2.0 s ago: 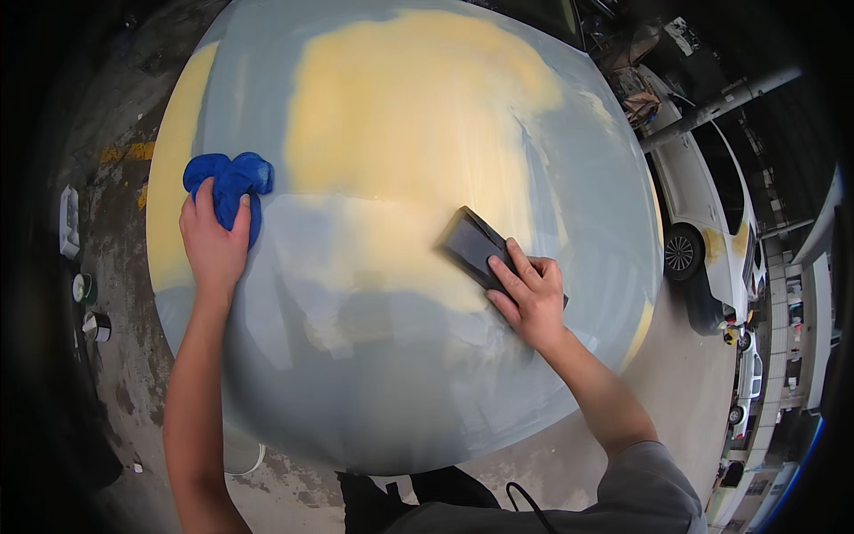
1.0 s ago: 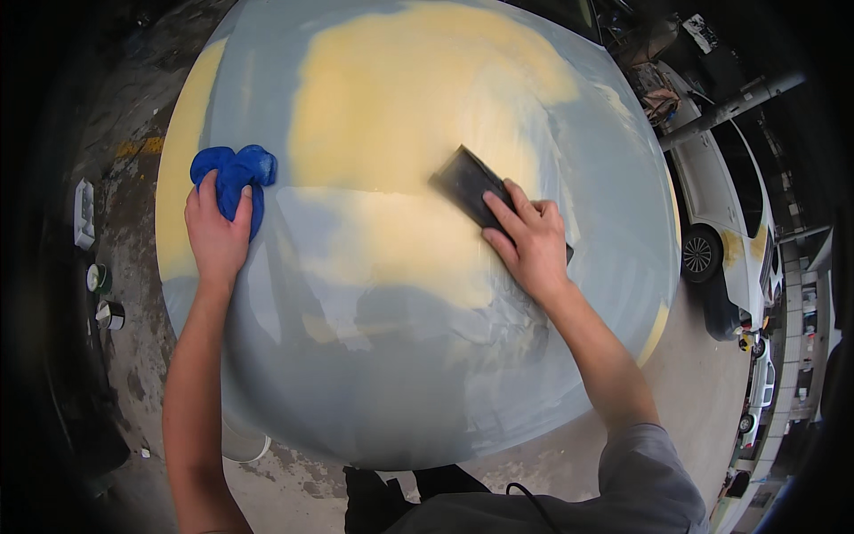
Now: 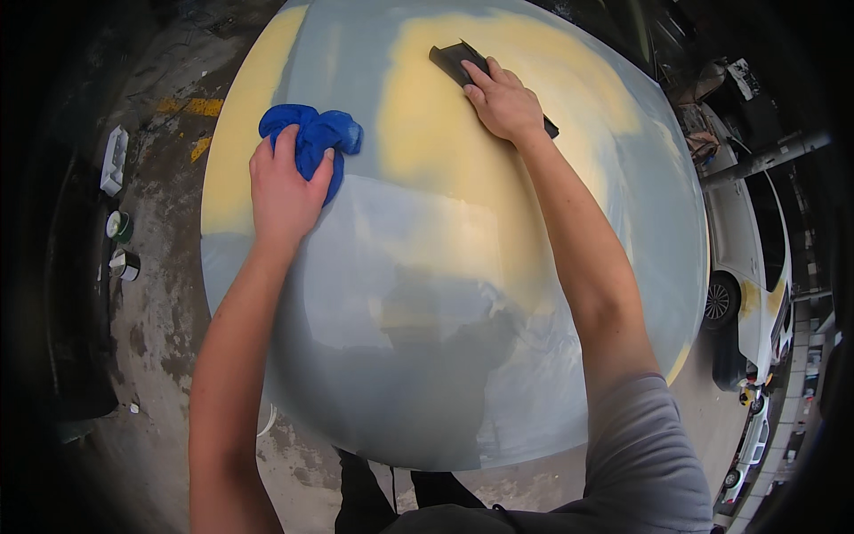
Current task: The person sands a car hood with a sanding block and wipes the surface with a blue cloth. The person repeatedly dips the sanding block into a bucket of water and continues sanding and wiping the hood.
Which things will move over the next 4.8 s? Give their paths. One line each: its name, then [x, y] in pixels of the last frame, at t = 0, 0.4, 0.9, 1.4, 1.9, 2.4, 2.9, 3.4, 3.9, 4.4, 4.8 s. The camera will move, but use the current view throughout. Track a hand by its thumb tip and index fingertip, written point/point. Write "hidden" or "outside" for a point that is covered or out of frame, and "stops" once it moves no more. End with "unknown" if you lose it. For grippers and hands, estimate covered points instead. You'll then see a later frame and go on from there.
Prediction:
black sanding block: [494, 93] [463, 159] [474, 231] [493, 229] [496, 194] [500, 166] [519, 112] [552, 102] [562, 115] [552, 157] [557, 265]
blue cloth: [311, 142] [289, 151] [287, 153] [286, 149] [283, 151] [287, 146] [304, 142] [317, 143] [308, 141] [289, 149] [278, 153]
left hand: [324, 155]/[292, 128] [309, 166]/[276, 138] [307, 166]/[274, 139] [306, 164]/[274, 136] [301, 162]/[270, 137] [304, 160]/[273, 134] [320, 155]/[288, 127] [329, 156]/[297, 128] [318, 154]/[287, 128] [299, 161]/[268, 136] [290, 164]/[258, 140]
right hand: [469, 92]/[468, 68] [443, 173]/[435, 132] [457, 257]/[444, 214] [479, 252]/[468, 206] [484, 211]/[476, 171] [487, 177]/[480, 143] [499, 108]/[498, 84] [532, 95]/[532, 74] [545, 113]/[543, 89] [538, 162]/[537, 132] [543, 267]/[543, 233]

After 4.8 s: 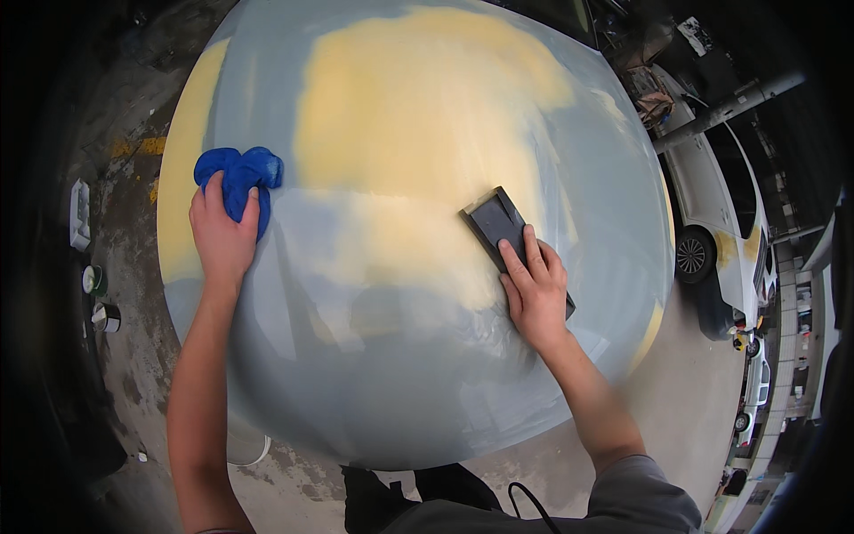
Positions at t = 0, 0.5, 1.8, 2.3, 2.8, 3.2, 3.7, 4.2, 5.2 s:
black sanding block: [518, 258] [490, 242] [423, 207] [459, 266] [477, 289] [460, 127] [443, 390] [262, 439] [269, 425]
blue cloth: [239, 180] [237, 177] [239, 180] [238, 179] [240, 176] [255, 171] [198, 361] [250, 420] [264, 402]
left hand: [250, 190]/[219, 171] [247, 188]/[217, 170] [257, 189]/[226, 168] [258, 188]/[226, 167] [254, 185]/[222, 165] [267, 178]/[237, 156] [193, 373]/[175, 355] [243, 419]/[243, 418] [260, 402]/[255, 406]
right hand: [505, 260]/[501, 227] [476, 262]/[469, 231] [420, 230]/[397, 204] [456, 289]/[430, 267] [470, 314]/[455, 290] [444, 133]/[434, 105] [453, 405]/[447, 345] [254, 423]/[253, 438] [266, 408]/[263, 422]

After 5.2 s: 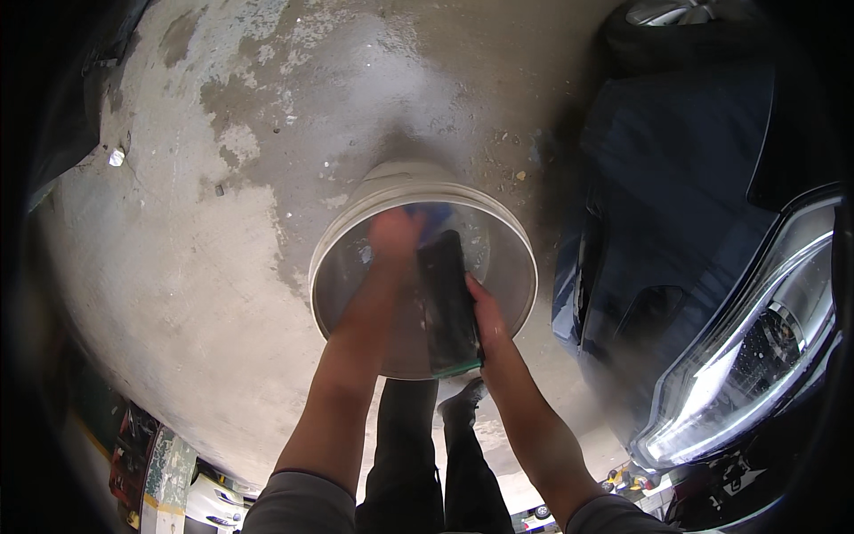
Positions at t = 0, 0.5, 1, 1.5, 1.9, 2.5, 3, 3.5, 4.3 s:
black sanding block: [448, 302] [621, 499] [759, 507] [754, 454] [761, 462] stops
blue cloth: [428, 222] [381, 281] hidden [770, 494] hidden hidden [803, 426] hidden hidden
left hand: [418, 214]/[396, 209] [384, 271]/[390, 254] unknown
right hand: [467, 269]/[431, 282] [649, 500]/[628, 454] unknown

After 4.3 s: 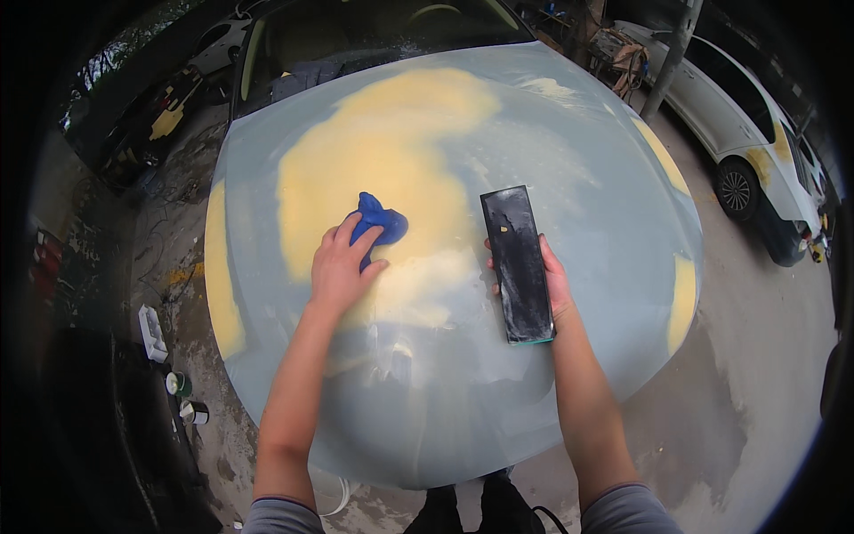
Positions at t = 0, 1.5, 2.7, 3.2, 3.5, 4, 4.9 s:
black sanding block: [518, 264] [588, 290] [420, 350] [368, 349] [358, 338] [369, 245] [378, 217]
blue cloth: [375, 227] [517, 315] [523, 336] [523, 336] [523, 336] [535, 315] [545, 298]
left hand: [379, 252]/[374, 223] [535, 329]/[540, 308] [364, 317]/[421, 293] [331, 309]/[383, 303] [322, 296]/[372, 295] [398, 261]/[403, 228] [411, 234]/[411, 206]
right hand: [539, 233]/[494, 232] [611, 260]/[570, 249] [440, 443]/[430, 371] [369, 432]/[370, 370] [352, 422]/[358, 359] [544, 295]/[553, 275] [564, 287]/[569, 269]

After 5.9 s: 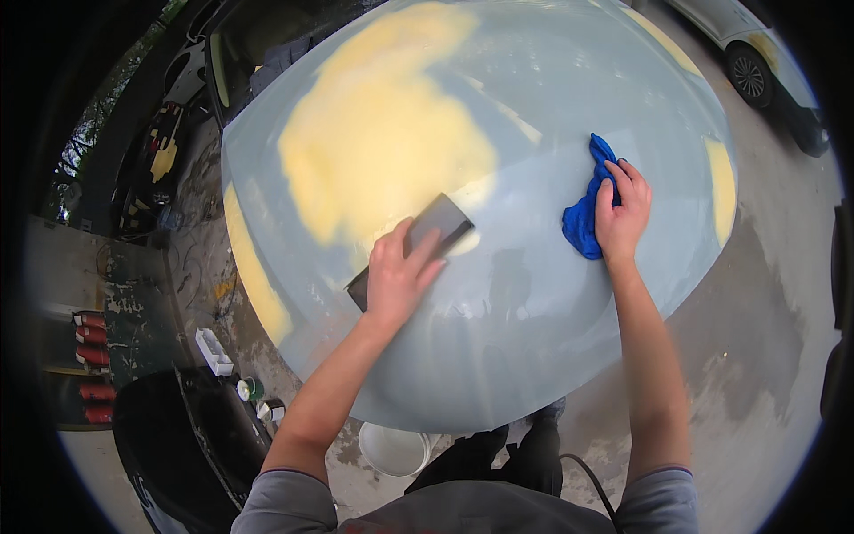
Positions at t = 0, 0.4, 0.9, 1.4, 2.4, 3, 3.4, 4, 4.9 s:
black sanding block: [410, 254] [428, 236] [441, 228] [428, 192] [387, 187] [358, 179] [345, 145] [344, 137] [430, 176]
blue cloth: [591, 200] [590, 201] [583, 199] [576, 199] [586, 200] [579, 197] [578, 200] [555, 139] [568, 134]
left hand: [431, 241]/[430, 210] [454, 240]/[453, 206] [470, 227]/[471, 193] [459, 205]/[458, 171] [413, 192]/[406, 162] [395, 179]/[384, 151] [383, 139]/[371, 118] [380, 130]/[366, 111] [453, 175]/[447, 144]
right hand: [604, 181]/[604, 163] [602, 181]/[602, 163] [597, 179]/[598, 161] [591, 181]/[592, 164] [600, 178]/[599, 160] [602, 180]/[599, 160] [600, 182]/[598, 163] [566, 113]/[564, 100] [573, 113]/[568, 99]

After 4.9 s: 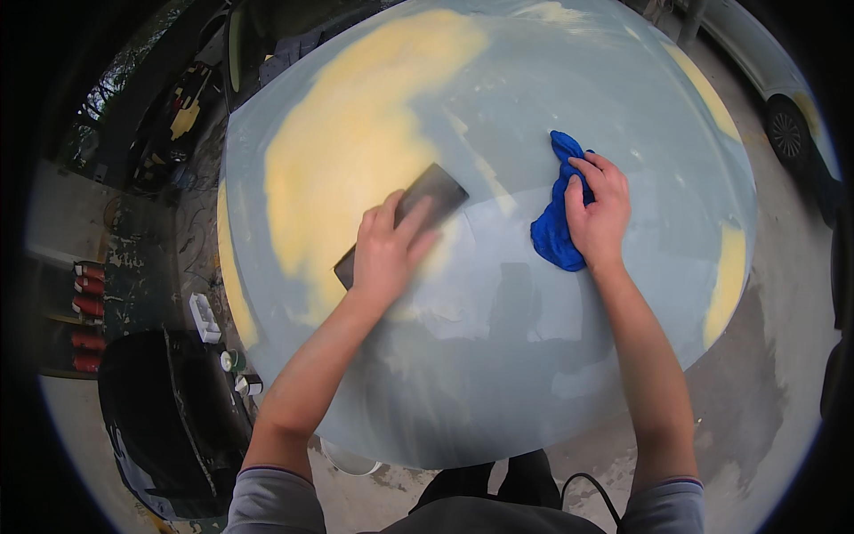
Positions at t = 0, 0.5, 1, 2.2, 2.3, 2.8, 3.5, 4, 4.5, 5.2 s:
black sanding block: [400, 227] [409, 237] [419, 239] [409, 206] [429, 267] [421, 249] [382, 151] [389, 161] [351, 138] [411, 197]
blue cloth: [562, 206] [562, 204] [562, 204] [556, 203] [563, 203] [565, 205] [545, 207] [548, 204] [545, 206] [570, 203]
left hand: [427, 228]/[424, 194] [438, 233]/[435, 199] [449, 239]/[447, 203] [440, 206]/[429, 174] [455, 253]/[450, 219] [444, 235]/[441, 201] [422, 153]/[409, 127] [426, 157]/[411, 131] [394, 131]/[380, 110] [435, 193]/[432, 161]

